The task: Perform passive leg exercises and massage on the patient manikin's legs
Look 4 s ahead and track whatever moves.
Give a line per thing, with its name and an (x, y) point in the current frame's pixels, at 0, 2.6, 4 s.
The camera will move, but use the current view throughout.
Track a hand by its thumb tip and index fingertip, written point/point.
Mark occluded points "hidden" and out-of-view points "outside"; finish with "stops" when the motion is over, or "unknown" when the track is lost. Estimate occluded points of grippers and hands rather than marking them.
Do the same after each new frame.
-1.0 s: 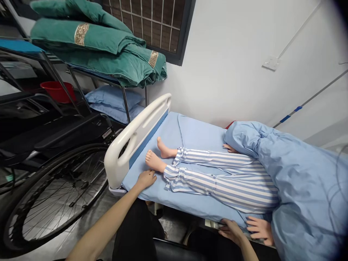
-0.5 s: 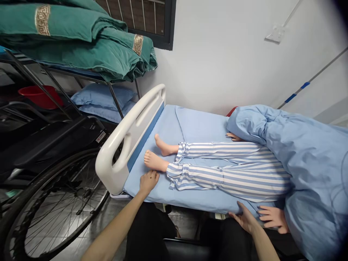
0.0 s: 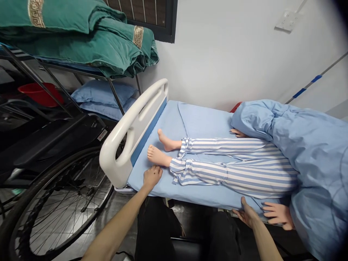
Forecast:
left hand: (159, 169)/(158, 170) outside unknown
right hand: (241, 196)/(238, 202) (202, 201)/(201, 203) (197, 208)/(199, 203)

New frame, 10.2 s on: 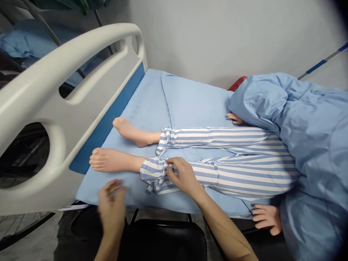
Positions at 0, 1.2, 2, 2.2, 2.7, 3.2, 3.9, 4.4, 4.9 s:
left hand: (129, 185)/(121, 180) (154, 144)/(160, 134) (161, 123)/(162, 126) (171, 126)/(167, 132) (187, 120)/(183, 127) (202, 122)/(199, 126) (210, 123)/(207, 128) (211, 127)/(207, 129) (159, 146)/(154, 154)
right hand: (168, 169)/(164, 164) (159, 135)/(162, 131) (172, 119)/(176, 126) (180, 116)/(185, 124) (202, 111)/(205, 121) (212, 117)/(215, 126) (223, 119)/(228, 126) (237, 122)/(241, 128) (229, 125)/(232, 131)

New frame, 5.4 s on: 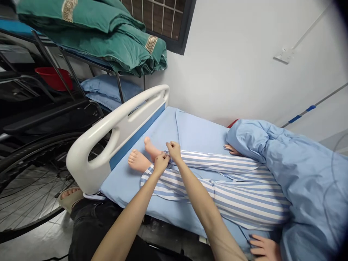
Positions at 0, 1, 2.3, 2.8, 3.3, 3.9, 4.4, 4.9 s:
left hand: (168, 156)/(166, 161) (186, 151)/(183, 153) (204, 148)/(203, 151) (204, 150)/(204, 153) (189, 147)/(189, 151) (174, 151)/(175, 153) (180, 143)/(180, 147) (184, 148)/(183, 151)
right hand: (169, 144)/(174, 150) (208, 144)/(212, 149) (224, 149)/(228, 154) unknown

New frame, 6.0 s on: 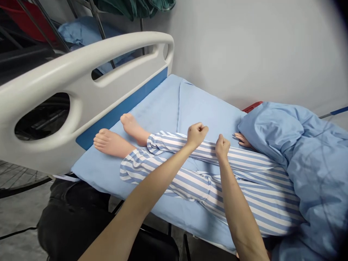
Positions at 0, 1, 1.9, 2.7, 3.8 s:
left hand: (205, 130)/(199, 135) (202, 136)/(199, 140) (170, 136)/(168, 139) (175, 132)/(173, 136) (189, 138)/(186, 140)

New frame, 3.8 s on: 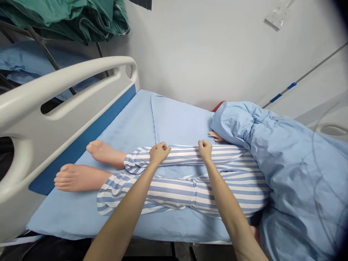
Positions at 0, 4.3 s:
left hand: (167, 148)/(165, 150) outside
right hand: (201, 140)/(204, 146) (121, 179)/(132, 186)

